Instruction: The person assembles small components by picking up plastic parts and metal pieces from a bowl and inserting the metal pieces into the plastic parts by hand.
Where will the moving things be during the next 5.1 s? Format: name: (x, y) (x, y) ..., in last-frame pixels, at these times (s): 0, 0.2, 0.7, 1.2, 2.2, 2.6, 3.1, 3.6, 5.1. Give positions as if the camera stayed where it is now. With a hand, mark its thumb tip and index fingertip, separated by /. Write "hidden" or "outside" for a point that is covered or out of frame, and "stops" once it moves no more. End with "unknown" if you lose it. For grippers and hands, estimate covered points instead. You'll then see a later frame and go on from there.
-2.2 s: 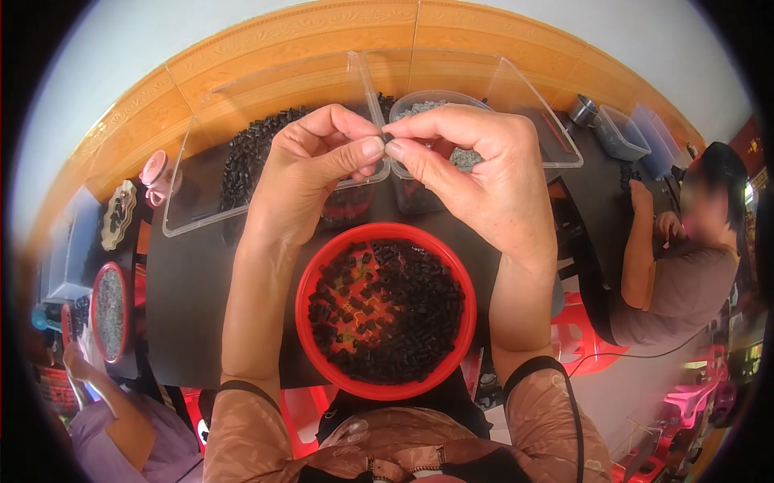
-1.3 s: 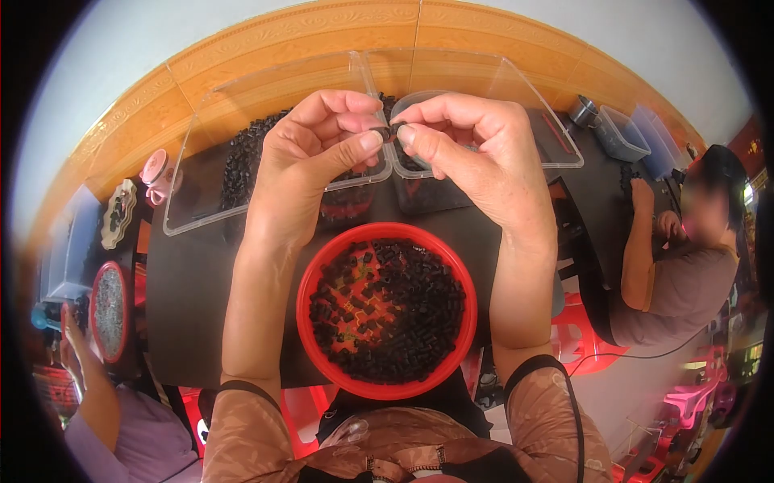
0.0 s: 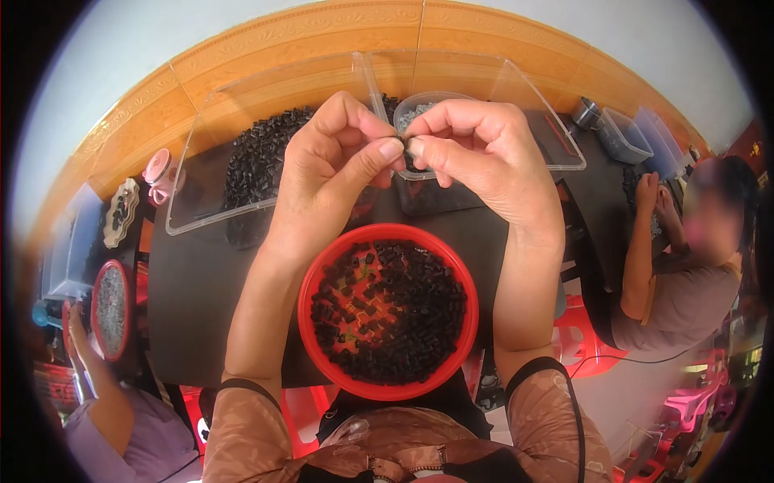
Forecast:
small black plastic part: (405, 144) (407, 145) (410, 149) (414, 154) (420, 154) (409, 153) (579, 52) hidden hidden
left hand: (399, 141)/(384, 143) (401, 141)/(386, 145) (403, 149)/(392, 153) (402, 154)/(389, 153) (409, 152)/(396, 153) (402, 150)/(393, 153) (278, 91)/(288, 89) (423, 263)/(455, 282) (273, 111)/(351, 192)
right hand: (417, 144)/(411, 144) (417, 144)/(411, 145) (417, 148)/(412, 147) (421, 151)/(417, 150) (433, 151)/(427, 147) (417, 154)/(413, 152) (593, 90)/(583, 65) (367, 188)/(327, 171) (395, 227)/(395, 227)

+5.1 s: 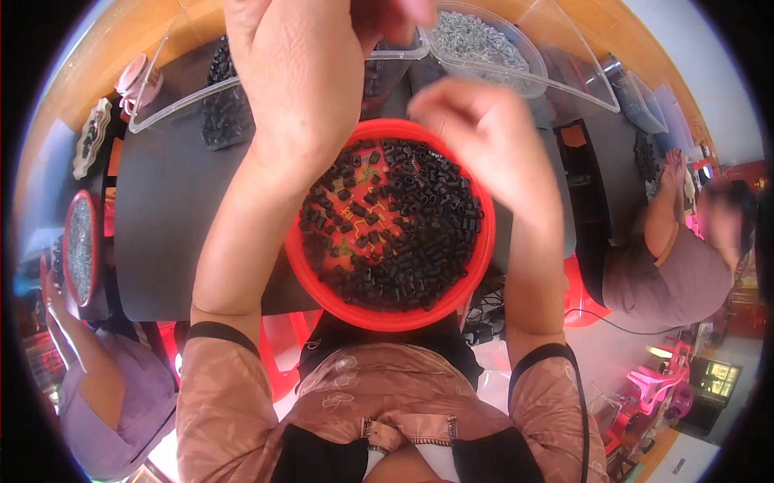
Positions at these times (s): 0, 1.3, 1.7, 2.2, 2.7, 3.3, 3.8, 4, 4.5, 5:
small silver metal piece: hidden hidden hidden hidden hidden hidden (502, 119) (472, 130) (452, 145) (460, 160)
right hand: (425, 113)/(422, 114) (437, 166)/(437, 162) (427, 159)/(428, 159) (418, 164)/(422, 166) (418, 165)/(415, 155) (460, 122)/(458, 124) (517, 125)/(500, 124) (485, 133)/(473, 139) (460, 147)/(463, 142) (469, 165)/(469, 160)

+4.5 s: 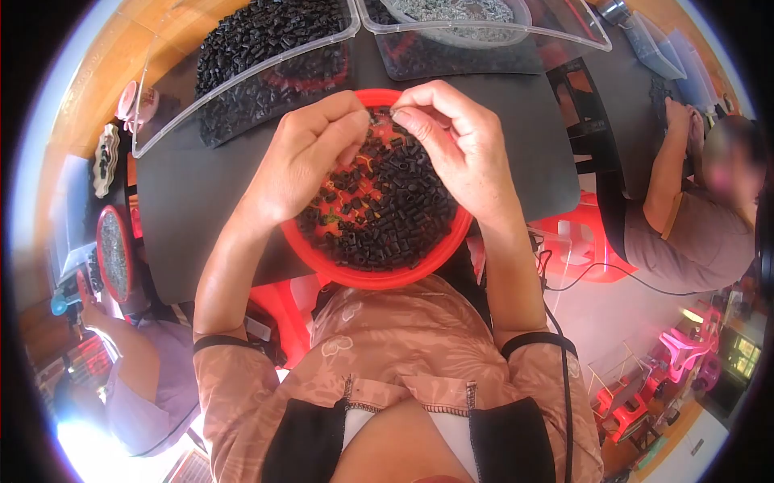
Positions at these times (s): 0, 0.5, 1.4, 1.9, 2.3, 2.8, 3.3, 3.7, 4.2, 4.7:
small black plastic part: hidden hidden (342, 176) (342, 217) (322, 241) (313, 233) (308, 230) (312, 220) (333, 198) (328, 196)
small silver metal piece: (392, 114) (412, 124) (357, 172) (341, 214) (323, 241) (314, 233) (309, 230) (313, 220) hidden hidden
left hand: (360, 118)/(360, 141) (369, 151)/(380, 133) (338, 183)/(337, 167) (335, 222)/(332, 213) (321, 246)/(314, 236) (307, 236)/(304, 228) (299, 230)/(301, 224) (304, 218)/(304, 213) (325, 198)/(326, 194) (319, 195)/(320, 185)
right hand: (399, 114)/(405, 108) (421, 128)/(422, 122) (376, 168)/(367, 158) (358, 218)/(356, 213) (364, 196)/(366, 189) (365, 148)/(367, 144) (353, 149)/(351, 145) (341, 159)/(345, 148) (346, 202)/(338, 190) (349, 191)/(343, 178)

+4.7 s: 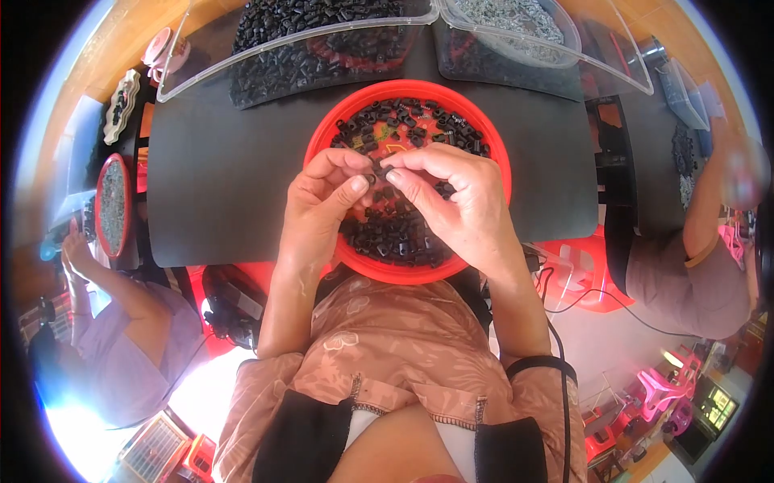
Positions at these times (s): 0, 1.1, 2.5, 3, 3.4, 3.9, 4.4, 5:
left hand: (362, 176)/(363, 166) (372, 193)/(368, 192) (321, 138)/(319, 126) (364, 160)/(362, 138) (364, 163)/(364, 148) (373, 154)/(375, 135) (351, 151)/(358, 134) (361, 170)/(366, 148)
right hand: (397, 178)/(393, 163) (389, 196)/(390, 193) (434, 191)/(432, 191) (426, 136)/(429, 131) (436, 137)/(433, 134) (408, 153)/(416, 140) (454, 116)/(455, 109) (427, 119)/(432, 116)

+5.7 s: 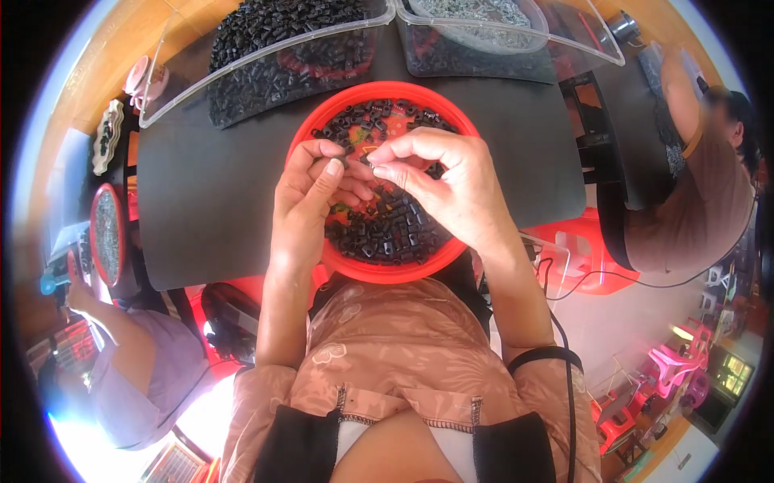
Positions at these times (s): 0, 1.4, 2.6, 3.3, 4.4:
small black plastic part: (342, 161) (331, 193) hidden hidden (370, 173)
small silver metal piece: (368, 162) (332, 193) hidden hidden (370, 173)
left hand: (334, 159)/(342, 151) (318, 182)/(327, 184) (333, 171)/(352, 155) (322, 176)/(337, 157) (357, 170)/(358, 168)
right hand: (385, 167)/(383, 156) (375, 141)/(381, 135) (383, 215)/(395, 197) (373, 221)/(375, 207) (392, 177)/(390, 165)

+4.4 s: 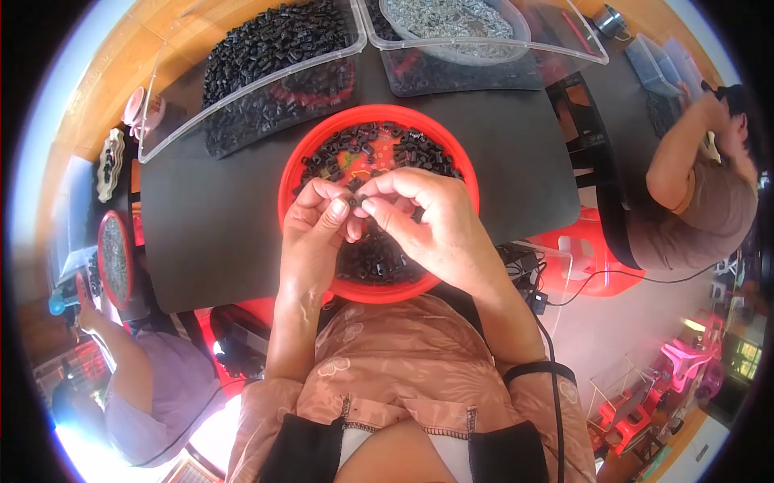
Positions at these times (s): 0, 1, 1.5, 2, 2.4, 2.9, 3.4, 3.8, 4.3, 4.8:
small black plastic part: (353, 202) (360, 222) (372, 246) hidden hidden hidden hidden hidden hidden hidden
small black plastic part: hidden hidden hidden hidden hidden hidden (308, 198) (316, 203) (317, 207) (343, 210)
left hand: (340, 200)/(342, 197) (352, 226)/(353, 219) (364, 246)/(366, 241) (301, 187)/(301, 177) (287, 168)/(282, 141) (344, 185)/(354, 163) (305, 200)/(318, 186) (314, 207)/(330, 189) (317, 212)/(326, 190) (338, 216)/(342, 196)
right hand: (372, 206)/(370, 194) (368, 226)/(366, 218) (380, 251)/(380, 247) (395, 202)/(395, 200) (401, 148)/(406, 140) (364, 181)/(368, 171) (405, 130)/(406, 124) (388, 133)/(392, 129) (384, 144)/(391, 138) (361, 211)/(369, 204)

